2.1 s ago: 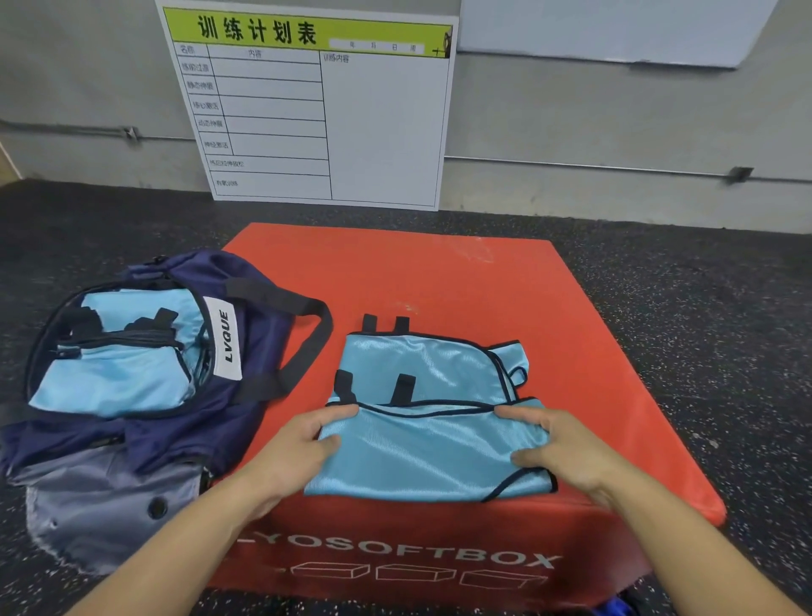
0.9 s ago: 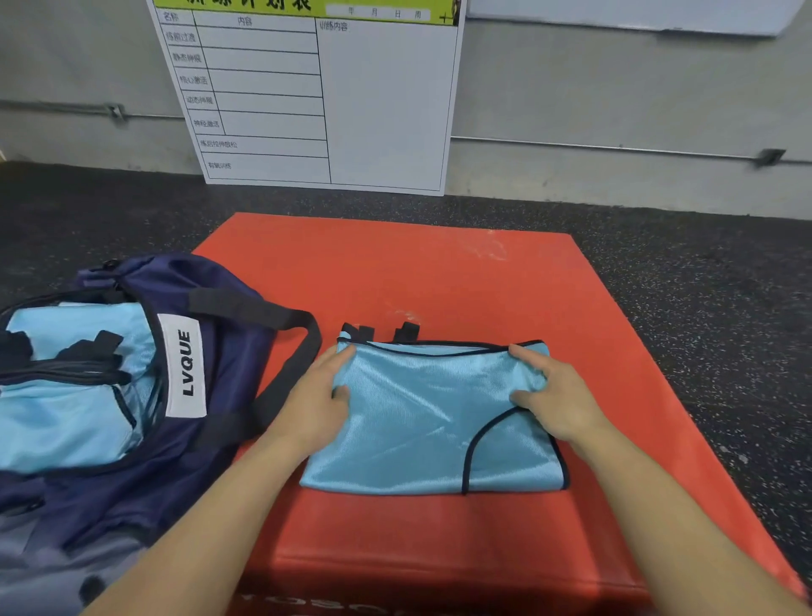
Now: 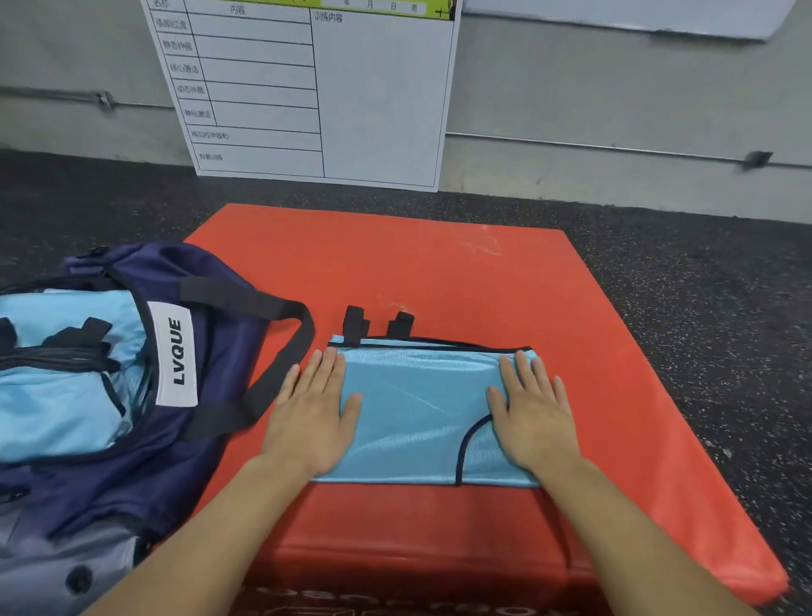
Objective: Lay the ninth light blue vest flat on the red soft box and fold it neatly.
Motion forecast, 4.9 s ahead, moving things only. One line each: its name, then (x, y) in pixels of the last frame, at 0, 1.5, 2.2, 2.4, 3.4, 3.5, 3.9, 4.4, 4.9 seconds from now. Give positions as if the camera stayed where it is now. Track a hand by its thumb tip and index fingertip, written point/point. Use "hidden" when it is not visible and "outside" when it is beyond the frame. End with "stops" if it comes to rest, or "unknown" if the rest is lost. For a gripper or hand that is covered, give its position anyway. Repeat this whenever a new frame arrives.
light blue vest with black trim: (425, 413) (424, 402) (456, 385) (466, 386) (465, 425) (462, 430) (427, 438) stops
left hand: (353, 393)/(336, 354) (341, 433)/(333, 392) (354, 428)/(346, 385) (361, 434)/(354, 387) (412, 516)/(420, 456) (392, 505)/(400, 452) (332, 520)/(350, 455) (298, 580)/(337, 525) (319, 560)/(351, 517)
right hand: (496, 385)/(506, 356) (426, 370)/(410, 353) (473, 358)/(478, 336) (497, 373)/(496, 350) (576, 521)/(549, 496) (566, 528)/(534, 500) (513, 583)/(482, 545) outside/(491, 577) (510, 565)/(487, 544)

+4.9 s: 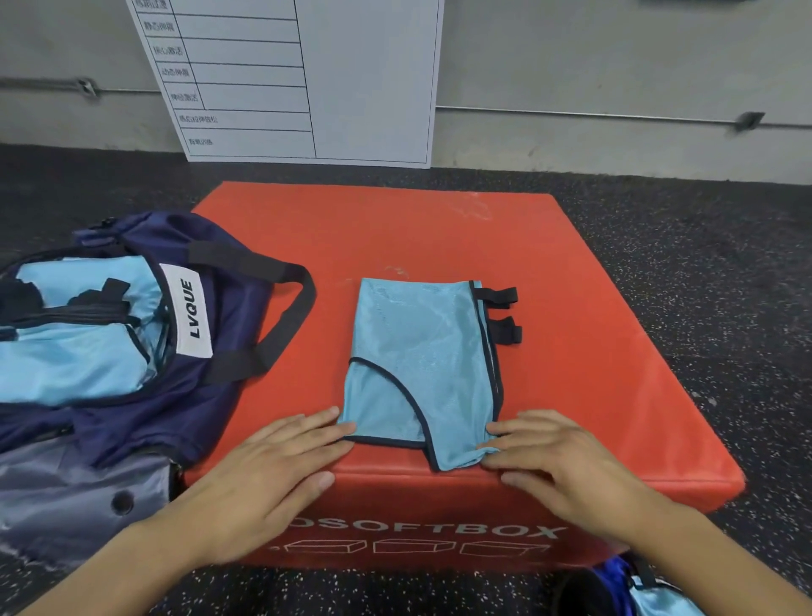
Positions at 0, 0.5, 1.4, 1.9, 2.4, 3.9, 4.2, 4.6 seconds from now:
light blue vest with black trim: (422, 371) (418, 353) (416, 345) (414, 366) (413, 398) (439, 367) (429, 372) (427, 373)
left hand: (332, 472)/(358, 441) (347, 397)/(359, 380) (359, 363)/(376, 351) (352, 392)/(364, 367) (348, 418)/(364, 393) (346, 376)/(342, 338) (314, 381)/(311, 342) (309, 382)/(308, 345)
right hand: (499, 474)/(480, 460) (484, 360)/(475, 345) (468, 344)/(460, 325) (469, 378)/(454, 347) (468, 403)/(438, 357) (374, 351)/(384, 312) (343, 357)/(355, 321) (316, 366)/(327, 330)

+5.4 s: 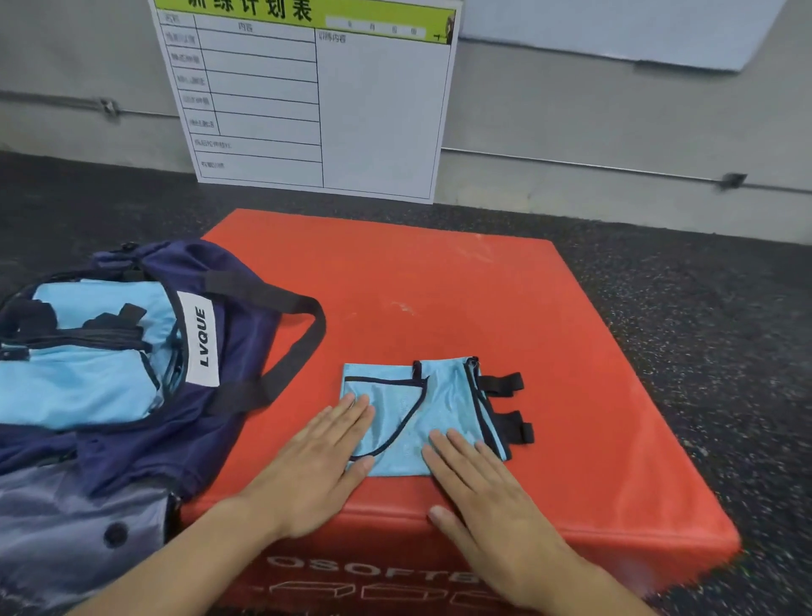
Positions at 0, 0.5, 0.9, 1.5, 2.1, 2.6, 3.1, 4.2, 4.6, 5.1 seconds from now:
light blue vest with black trim: (422, 417) (428, 394) (450, 382) (444, 383) (447, 383) (438, 410) (426, 456) (411, 426) (421, 430) (417, 416)
left hand: (368, 459)/(372, 400) (373, 436)/(372, 390) (376, 426)/(385, 377) (390, 451)/(407, 408) (393, 449)/(407, 428) (405, 481)/(416, 459) (390, 516)/(407, 491) (393, 431)/(409, 419) (386, 428)/(403, 412) (370, 420)/(396, 392)
right hand: (430, 505)/(425, 443) (491, 432)/(477, 398) (441, 487)/(417, 438) (443, 485)/(424, 454) (483, 414)/(470, 427) (479, 491)/(458, 469) (483, 487)/(465, 486) (433, 432)/(415, 414) (461, 429)/(444, 416) (457, 430)/(446, 390)

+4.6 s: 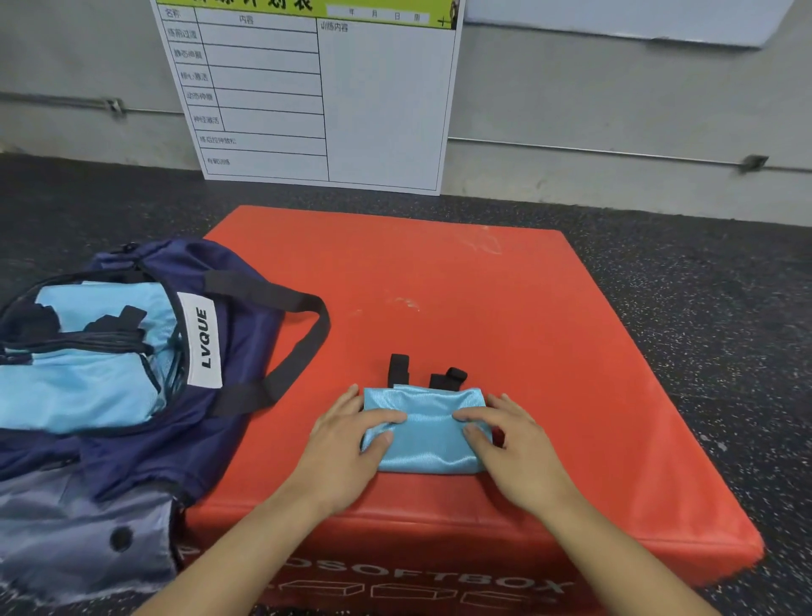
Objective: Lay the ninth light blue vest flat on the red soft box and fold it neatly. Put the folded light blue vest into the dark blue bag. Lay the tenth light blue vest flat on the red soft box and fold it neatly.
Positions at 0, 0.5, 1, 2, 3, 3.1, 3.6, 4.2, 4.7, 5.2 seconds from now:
light blue vest with black trim: (425, 431) (421, 416) (380, 415) (79, 285) (111, 300) (107, 301) (109, 309) (72, 306) (75, 315) (75, 315)
left hand: (389, 428)/(406, 412) (373, 421)/(399, 392) (328, 443)/(358, 387) (31, 311)/(55, 268) (90, 309)/(110, 289) (83, 313)/(93, 284) (90, 317)/(102, 294) (49, 345)/(75, 311) (182, 307)/(204, 252) (671, 425)/(631, 329)
right hand: (466, 429)/(449, 415) (462, 430)/(450, 389) (429, 445)/(420, 384) (137, 297)/(118, 246) (104, 306)/(138, 275) (108, 308)/(147, 277) (105, 320)/(148, 289) (108, 352)/(113, 301) (255, 327)/(261, 249) (678, 447)/(690, 350)

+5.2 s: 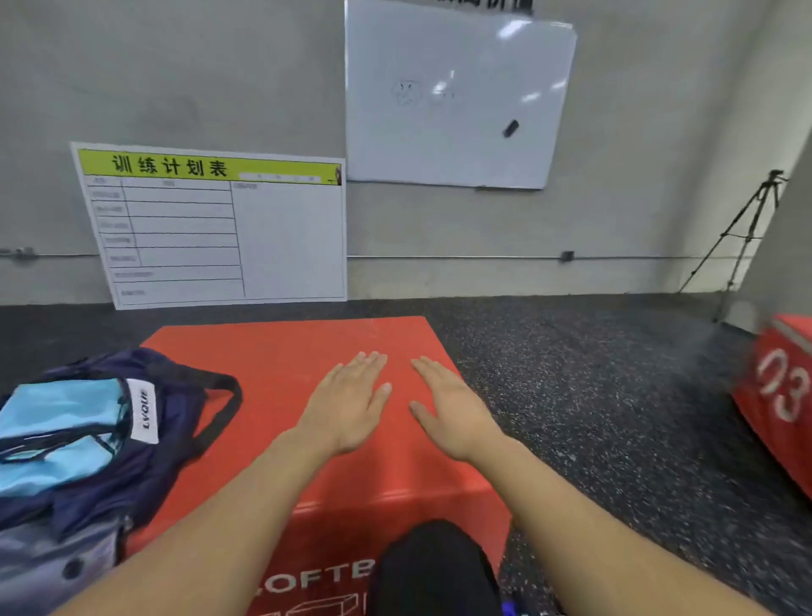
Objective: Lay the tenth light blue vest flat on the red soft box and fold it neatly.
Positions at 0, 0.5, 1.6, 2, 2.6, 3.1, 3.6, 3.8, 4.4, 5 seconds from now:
light blue vest with black trim: hidden outside outside outside outside (544, 426) (482, 308) (416, 291) (317, 291) (285, 299)
left hand: (388, 382)/(385, 351) (568, 524)/(561, 482) outside/(534, 593) (516, 615)/(533, 578) (538, 521)/(544, 480) (535, 360)/(528, 301) (444, 229)/(447, 216) (428, 176)/(421, 126) (235, 166)/(238, 162) (83, 52)/(106, 49)
right hand: (412, 401)/(415, 358) (582, 559)/(585, 514) outside outside (601, 535)/(577, 509) (557, 302)/(549, 279) (492, 119)/(480, 98) (417, 107)/(403, 84) (464, 98)/(446, 99) (449, 126)/(416, 141)

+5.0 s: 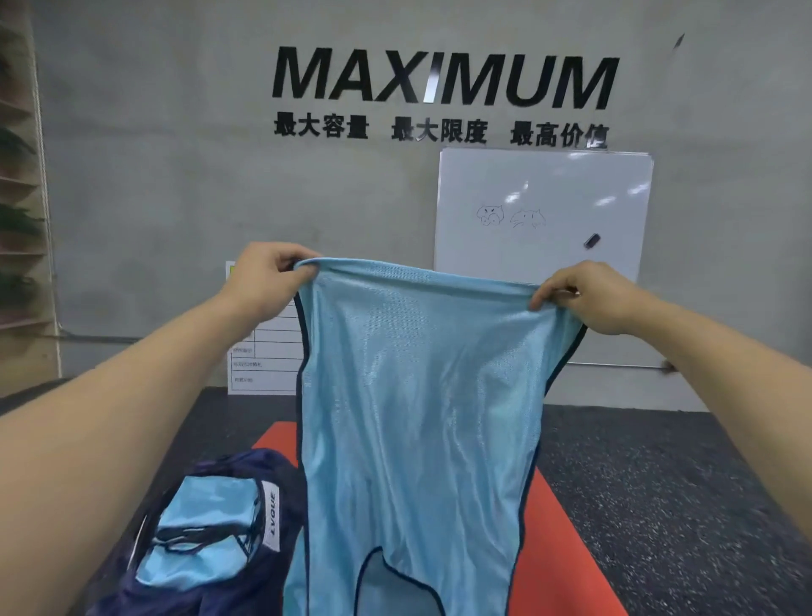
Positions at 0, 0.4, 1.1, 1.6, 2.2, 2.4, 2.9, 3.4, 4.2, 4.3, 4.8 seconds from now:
light blue vest with black trim: (419, 438) (417, 437) (430, 433) (421, 527) (420, 557) (419, 561) (419, 561) (419, 566) (438, 513) (441, 504) (433, 494)
left hand: (314, 266)/(327, 264) (302, 287)/(315, 278) (344, 310)/(356, 300) (357, 416)/(365, 408) (353, 498)/(364, 484) (347, 546)/(358, 528) outside outside (353, 392)/(359, 363) (352, 369)/(358, 331) (323, 291)/(336, 297)
right hand: (562, 297)/(535, 311) (570, 297)/(550, 301) (540, 314)/(523, 300) (502, 415)/(493, 405) (494, 487)/(483, 477) (509, 537)/(496, 526) outside outside (537, 391)/(530, 369) (539, 357)/(533, 335) (543, 287)/(539, 283)

